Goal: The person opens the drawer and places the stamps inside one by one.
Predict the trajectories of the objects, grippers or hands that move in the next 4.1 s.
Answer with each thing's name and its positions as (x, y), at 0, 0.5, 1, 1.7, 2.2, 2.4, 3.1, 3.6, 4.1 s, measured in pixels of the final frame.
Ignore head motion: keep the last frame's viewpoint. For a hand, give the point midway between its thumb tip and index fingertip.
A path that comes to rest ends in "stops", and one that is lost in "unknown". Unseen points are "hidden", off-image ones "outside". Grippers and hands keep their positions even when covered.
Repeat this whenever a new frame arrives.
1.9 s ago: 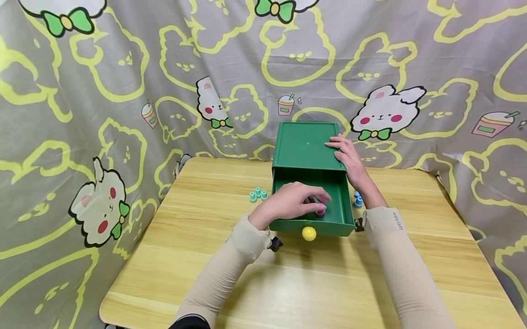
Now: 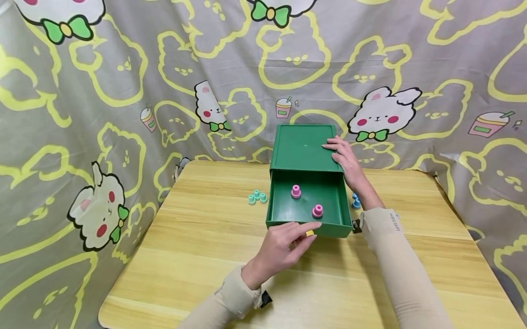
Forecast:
green drawer with yellow knob: (309, 208) (310, 209) (311, 208) (310, 208) (310, 203) (309, 201) (309, 195) (308, 189) (308, 185)
left hand: (319, 234) (317, 238) (316, 239) (315, 236) (313, 231) (313, 228) (313, 216) (311, 202) (311, 193)

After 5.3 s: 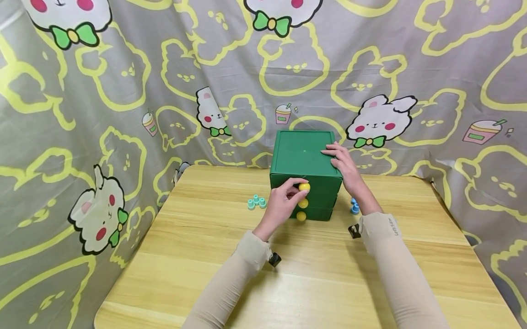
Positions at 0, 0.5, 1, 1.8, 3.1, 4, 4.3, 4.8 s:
left hand: (310, 187) (309, 188) (309, 187) (309, 188) (308, 188) (306, 207) stops

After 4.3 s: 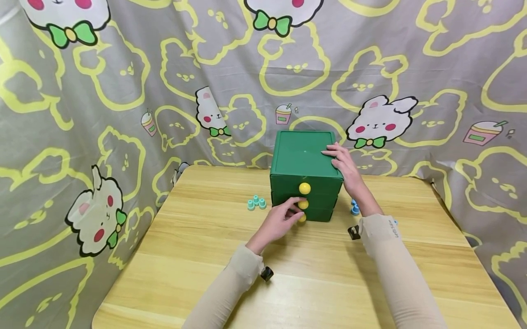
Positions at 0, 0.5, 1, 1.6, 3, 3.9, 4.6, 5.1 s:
left hand: (307, 208) (308, 205) (308, 205) (308, 207) (309, 214) (309, 215) stops

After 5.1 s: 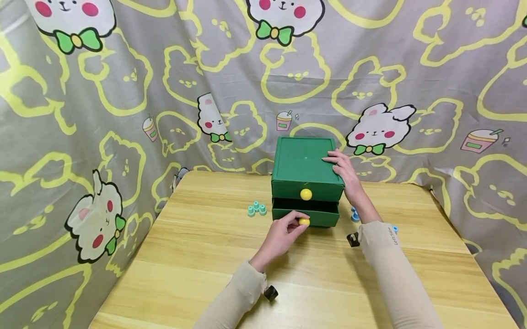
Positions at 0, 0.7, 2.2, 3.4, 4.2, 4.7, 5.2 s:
green drawer with yellow knob: (306, 214) (306, 218) (307, 230) stops
left hand: (310, 224) (311, 232) (313, 260) (264, 224) (247, 204) (253, 213) (254, 214)

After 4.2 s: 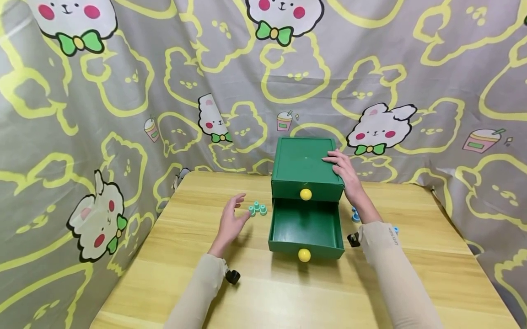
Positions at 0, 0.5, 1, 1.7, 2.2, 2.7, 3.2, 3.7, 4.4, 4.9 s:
mint green stamp: (252, 211) (252, 210) (253, 213) (254, 205) (261, 201) (275, 203) (285, 208) (293, 212) (295, 214) (296, 216)
left hand: (248, 204) (253, 213) (254, 214) (256, 206) (264, 200) (277, 202) (287, 206) (296, 213) (299, 216) (299, 218)

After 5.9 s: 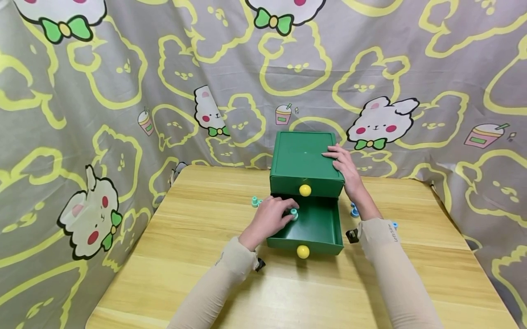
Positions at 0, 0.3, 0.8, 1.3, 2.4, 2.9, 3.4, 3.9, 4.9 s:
left hand: (298, 214) (298, 214) (298, 214) (298, 214) (299, 212) (271, 187) (252, 187) (256, 200) (257, 204)

